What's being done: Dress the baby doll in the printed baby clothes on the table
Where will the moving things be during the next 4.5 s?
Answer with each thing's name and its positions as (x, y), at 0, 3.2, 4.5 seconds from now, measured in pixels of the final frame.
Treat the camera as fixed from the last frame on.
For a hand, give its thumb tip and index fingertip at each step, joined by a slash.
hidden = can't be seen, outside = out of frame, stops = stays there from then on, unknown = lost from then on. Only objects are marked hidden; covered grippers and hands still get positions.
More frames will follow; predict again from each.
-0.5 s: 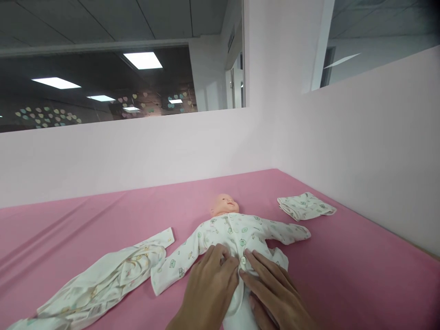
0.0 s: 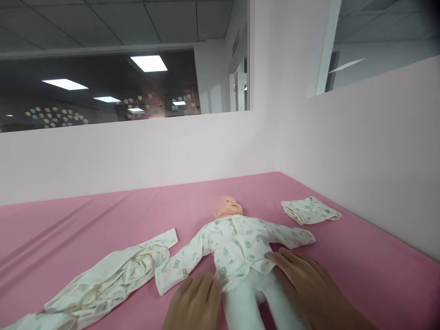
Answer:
printed baby pants: (310, 211) outside hidden
right hand: (284, 267)/(268, 262) outside unknown

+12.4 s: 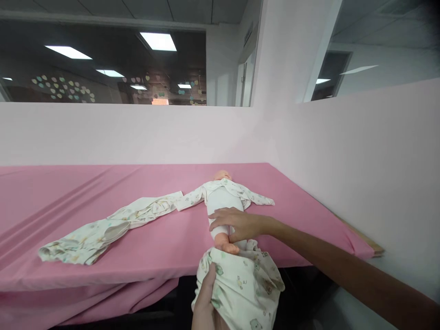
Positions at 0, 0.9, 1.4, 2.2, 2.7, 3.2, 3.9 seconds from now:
printed baby pants: (241, 286) (222, 260) (235, 282) (247, 264) (243, 264) (241, 268) (233, 264)
left hand: (217, 264)/(227, 250) (226, 251)/(230, 243) (230, 254)/(225, 238) (225, 272)/(217, 258) (225, 262)/(203, 240) (214, 265)/(206, 248) (196, 261)/(203, 244)

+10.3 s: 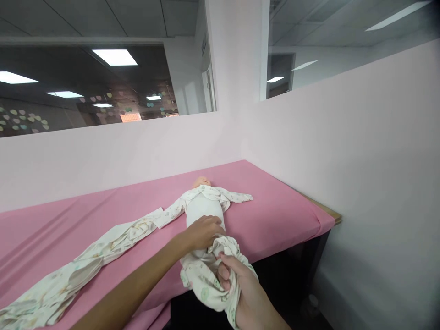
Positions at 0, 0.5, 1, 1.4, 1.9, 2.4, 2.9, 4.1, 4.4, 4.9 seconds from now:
printed baby pants: (212, 277) (211, 280) (210, 280) (211, 285) (226, 270) (232, 268) (235, 258) (224, 256) (224, 255) (227, 248)
left hand: (217, 237)/(225, 242) (211, 258)/(230, 237) (221, 254)/(233, 249) (216, 255)/(230, 253) (227, 232)/(234, 228) (227, 244)/(234, 237) (239, 261)/(235, 235) (221, 249)/(226, 248) (220, 247)/(224, 244) (225, 242)/(227, 243)
right hand: (221, 253)/(224, 267) (222, 254)/(222, 269) (221, 257)/(221, 269) (221, 259)/(219, 272) (239, 247)/(240, 247) (243, 240)/(240, 239) (241, 233)/(223, 234) (233, 244)/(235, 247) (236, 263)/(230, 256) (240, 251)/(238, 256)

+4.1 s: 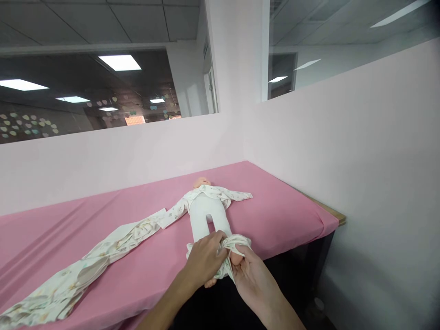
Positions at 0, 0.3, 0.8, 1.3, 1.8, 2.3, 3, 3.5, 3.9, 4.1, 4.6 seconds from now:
printed baby pants: (225, 255) (226, 254) (228, 247) (228, 247) (221, 256) (218, 249) (213, 258) (216, 240) (216, 241) (216, 238) (215, 234)
left hand: (223, 248)/(227, 247) (222, 246)/(225, 243) (227, 241)/(229, 242) (232, 243)/(231, 244) (197, 262)/(198, 259) (194, 234)/(189, 240) (196, 239)/(192, 239) (194, 216)/(193, 215) (192, 221)/(189, 228) (188, 206)/(185, 214) (184, 204)/(184, 211)
right hand: (234, 244)/(236, 246) (238, 262)/(232, 255) (241, 251)/(240, 256) (241, 251)/(235, 241) (240, 224)/(237, 224) (211, 237)/(206, 238) (218, 250)/(220, 256) (215, 212)/(219, 214) (224, 207)/(233, 216) (220, 197)/(229, 206) (217, 195)/(225, 202)

